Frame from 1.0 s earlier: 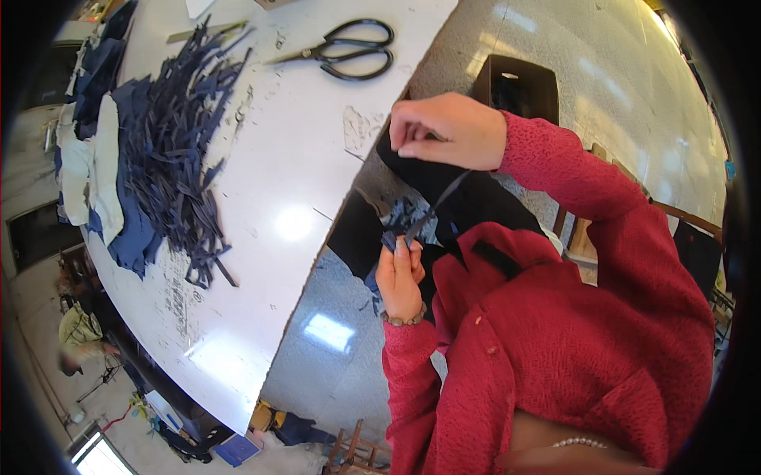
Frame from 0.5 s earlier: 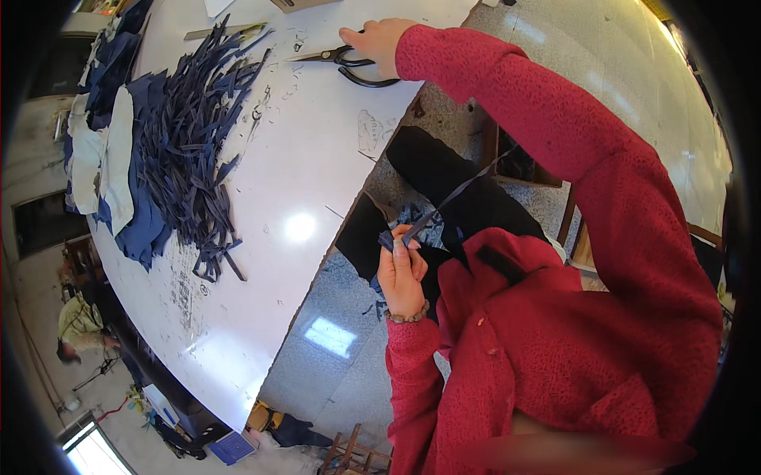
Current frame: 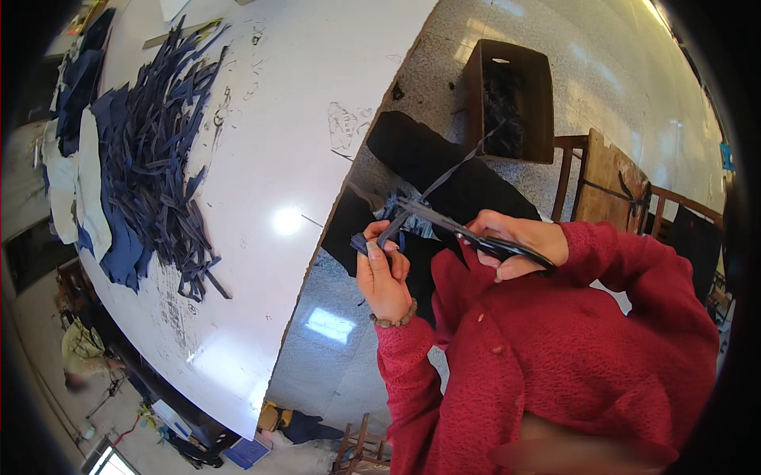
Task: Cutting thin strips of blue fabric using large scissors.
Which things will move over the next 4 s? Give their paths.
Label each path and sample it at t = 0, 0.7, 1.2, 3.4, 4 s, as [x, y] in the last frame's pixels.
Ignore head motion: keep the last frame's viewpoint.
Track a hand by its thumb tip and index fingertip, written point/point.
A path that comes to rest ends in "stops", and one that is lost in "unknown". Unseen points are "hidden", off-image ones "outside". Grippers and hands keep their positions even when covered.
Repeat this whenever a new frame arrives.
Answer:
large black-handled scissors: [473, 237] [470, 258] [471, 255] [327, 53] [327, 53]
small folded blue fabric piece: [360, 243] [379, 242] [387, 241] [385, 225] [340, 293]
long thin blue fabric strip: [447, 175] [454, 171] [471, 179] [673, 255] [597, 187]
left hand: [368, 244]/[380, 226] [391, 242]/[398, 217] [396, 247]/[414, 241] [399, 229]/[417, 230] [356, 294]/[380, 289]
right hand: [495, 279]/[470, 243] [490, 283]/[465, 266] [498, 274]/[472, 267] [674, 239]/[666, 234] [620, 190]/[614, 191]

